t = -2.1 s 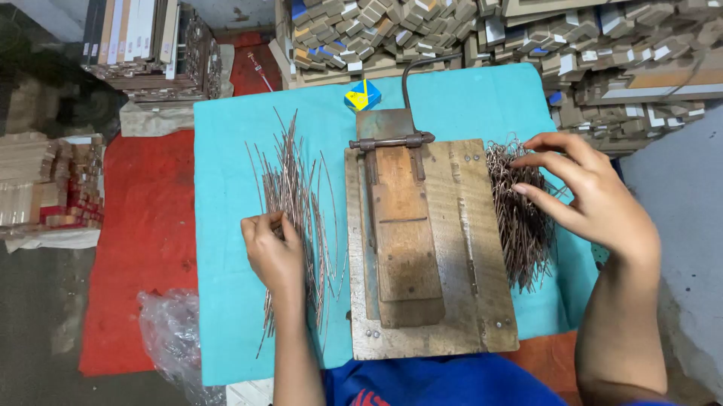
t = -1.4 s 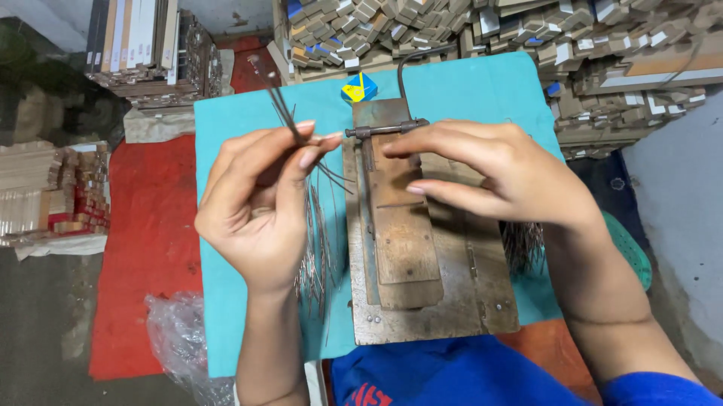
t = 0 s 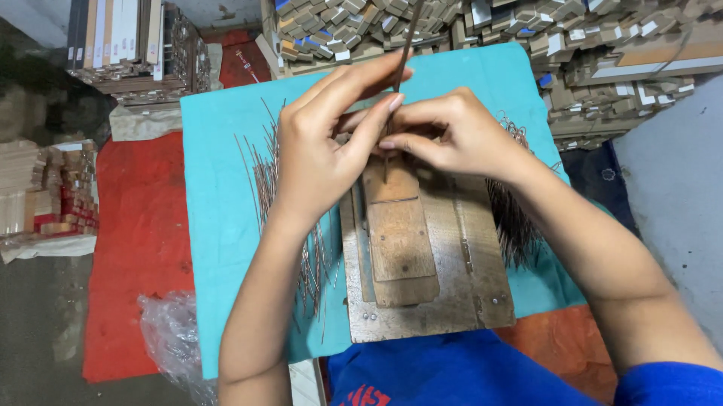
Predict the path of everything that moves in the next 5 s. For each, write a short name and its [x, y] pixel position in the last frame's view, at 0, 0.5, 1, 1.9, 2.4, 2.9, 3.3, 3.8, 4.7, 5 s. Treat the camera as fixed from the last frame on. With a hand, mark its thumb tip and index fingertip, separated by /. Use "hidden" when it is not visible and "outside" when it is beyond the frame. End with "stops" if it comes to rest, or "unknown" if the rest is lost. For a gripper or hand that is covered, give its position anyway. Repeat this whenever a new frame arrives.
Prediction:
bent metal lever handle: [393, 63] [393, 63] [393, 63] [393, 66] [392, 25] [477, 20] [472, 249] outside outside [397, 13]
small bunch of copper wires: [395, 96] [390, 53] [389, 64] [373, 102] [372, 100] [384, 136] [384, 166] [380, 171] [386, 162] [387, 165]
left hand: [396, 99]/[399, 58] [354, 176]/[362, 146] [349, 177]/[358, 150] [383, 221]/[393, 171] [393, 230]/[394, 173] [390, 222]/[387, 167] [377, 235]/[387, 188] [397, 239]/[387, 189] [416, 219]/[408, 201] [425, 214]/[399, 196]
right hand: [387, 145]/[383, 146] [383, 54]/[379, 57] [385, 73]/[378, 74] [395, 63]/[411, 77] [362, 24]/[383, 30] [415, 68]/[467, 23] [419, 254]/[450, 246] [402, 53]/outside outside [383, 16]/outside

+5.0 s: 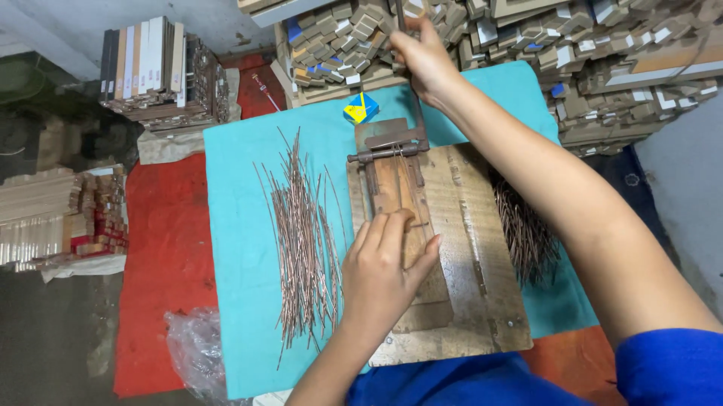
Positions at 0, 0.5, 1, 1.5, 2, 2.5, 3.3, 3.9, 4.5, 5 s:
bent metal lever handle: [404, 39] [402, 66] [399, 90] stops
small bunch of copper wires: [399, 192] [393, 192] [386, 173] [553, 115] [524, 190] hidden hidden hidden hidden hidden
small bunch of copper wires: hidden hidden hidden hidden hidden hidden [293, 237] [288, 199] [402, 150] [412, 133]
left hand: [438, 239]/[412, 221] [390, 235]/[391, 216] [380, 217]/[361, 197] [405, 247]/[368, 197] [405, 251]/[373, 201] [322, 251]/[294, 229] [293, 239]/[290, 242] [300, 209]/[295, 204] [402, 167]/[412, 159] [408, 177]/[408, 160]
right hand: [390, 45]/[395, 23] [388, 118]/[372, 114] [412, 129]/[401, 125] [556, 80]/[536, 71] [515, 160]/[518, 151] [436, 232]/[437, 226] [437, 223]/[434, 223] [438, 210]/[428, 182] [430, 167]/[422, 117] [405, 142]/[409, 140]

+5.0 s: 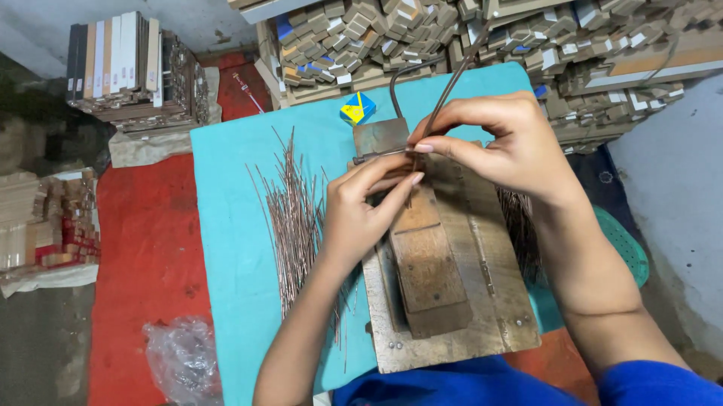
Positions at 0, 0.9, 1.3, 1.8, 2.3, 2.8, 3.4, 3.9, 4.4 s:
bent metal lever handle: [392, 91] [392, 91] [392, 91] [392, 91] [392, 91] [392, 89] [429, 0] [514, 138] [517, 216]
small bunch of copper wires: [424, 135] [408, 100] [393, 69] [378, 115] [383, 147] [379, 151] [389, 163] [401, 196] [399, 210]
left hand: [418, 180]/[417, 163] [399, 180]/[398, 150] [369, 204]/[374, 174] [398, 224]/[402, 188] [408, 246]/[409, 203] [408, 252]/[409, 205] [412, 245]/[409, 196] [410, 250]/[408, 197] [403, 247]/[405, 196]
right hand: [419, 145]/[422, 143] [405, 102]/[411, 94] [391, 69]/[391, 62] [383, 130]/[379, 124] [381, 140]/[375, 134] [387, 109]/[409, 132] [396, 16]/outside [462, 180]/[501, 144] [463, 222]/[491, 206]

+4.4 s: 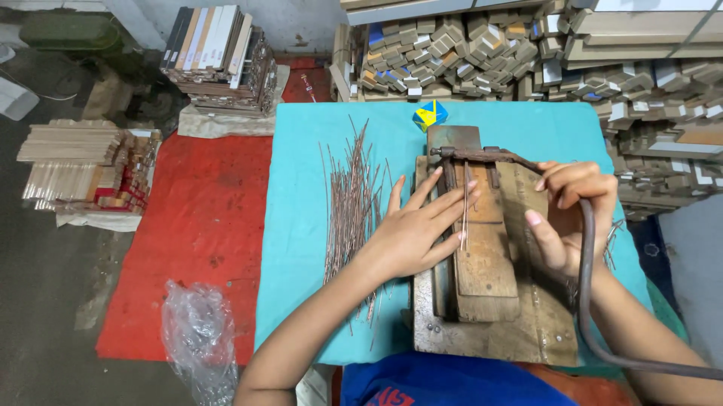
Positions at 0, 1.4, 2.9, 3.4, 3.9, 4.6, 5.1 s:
bent metal lever handle: [587, 220] [468, 113] [467, 105] stops
small bunch of copper wires: hidden hidden hidden hidden hidden [343, 200] [411, 122]
left hand: [462, 236]/[475, 189] [458, 238]/[470, 201] [379, 240]/[363, 206] [358, 233]/[350, 222] [357, 230]/[354, 228] [339, 205]/[337, 202] [414, 131]/[405, 122]
right hand: [537, 212]/[568, 202] [455, 150]/[479, 148] [588, 189]/[599, 207] [590, 189]/[592, 208] [591, 190]/[590, 202] [588, 186]/[592, 196] [539, 183]/[538, 180]

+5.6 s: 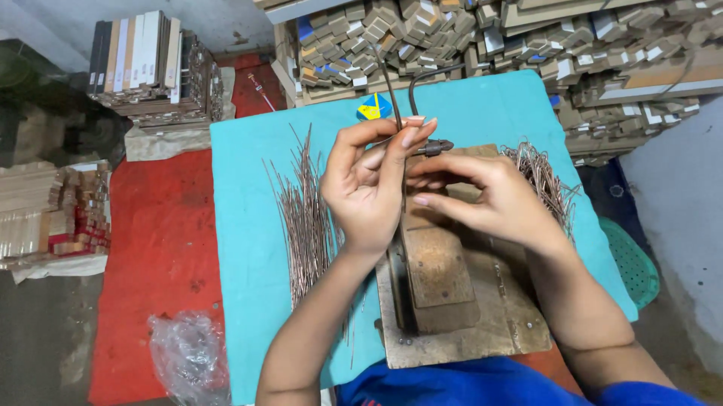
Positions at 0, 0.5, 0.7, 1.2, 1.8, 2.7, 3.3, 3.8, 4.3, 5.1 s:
bent metal lever handle: [411, 92] [411, 92] [411, 92] [411, 92] [411, 92] [411, 92] [411, 92] [411, 92] [407, 86] [416, 69]
small bunch of copper wires: [400, 130] [408, 128] [412, 126] [423, 124] [416, 82] [401, 75] [397, 109] [405, 143] stops
left hand: [403, 137]/[395, 134] [420, 136]/[405, 121] [422, 134]/[421, 122] [432, 124]/[456, 97] [431, 30]/[433, 23] [406, 47]/[404, 39] [399, 88]/[398, 79] [412, 134]/[410, 123] [411, 135]/[406, 124] [323, 80]/[389, 93]
right hand: [417, 204]/[408, 178] [408, 191]/[405, 182] [408, 193]/[408, 183] [415, 198]/[406, 185] [405, 127]/[404, 122] [400, 112]/[394, 107] [417, 109]/[411, 116] [446, 107]/[442, 91] [396, 101]/[409, 116] [399, 93]/[411, 95]

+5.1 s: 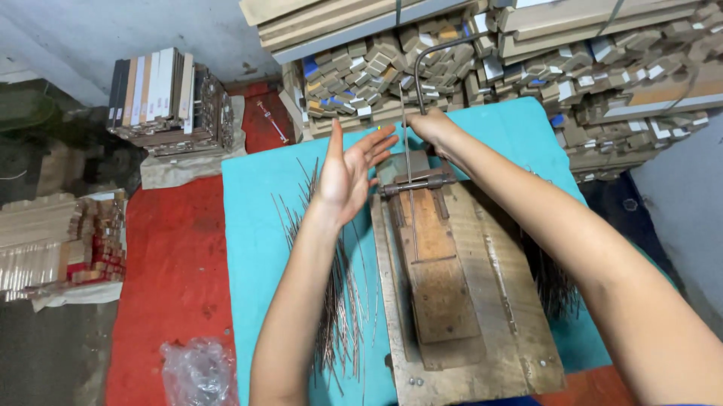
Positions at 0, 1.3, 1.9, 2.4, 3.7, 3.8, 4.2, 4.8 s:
bent metal lever handle: [420, 96] [449, 44] [525, 90] [537, 263] [415, 125] stops
small bunch of copper wires: [409, 175] [418, 173] [435, 209] [424, 219] [429, 227] [429, 227] [432, 225] [471, 123]
left hand: [331, 119]/[394, 126] [423, 130]/[439, 140] [436, 252]/[441, 202] [436, 297]/[443, 233] [293, 198]/[363, 145] [292, 189]/[359, 136] [284, 192]/[343, 133] [342, 246]/[345, 230]
right hand: [404, 119]/[416, 120] [435, 59]/[436, 29] [463, 117]/[497, 86] [473, 256]/[512, 255] [417, 137]/[421, 140] [426, 121]/[422, 129] [419, 198]/[446, 201] [469, 72]/[486, 95]

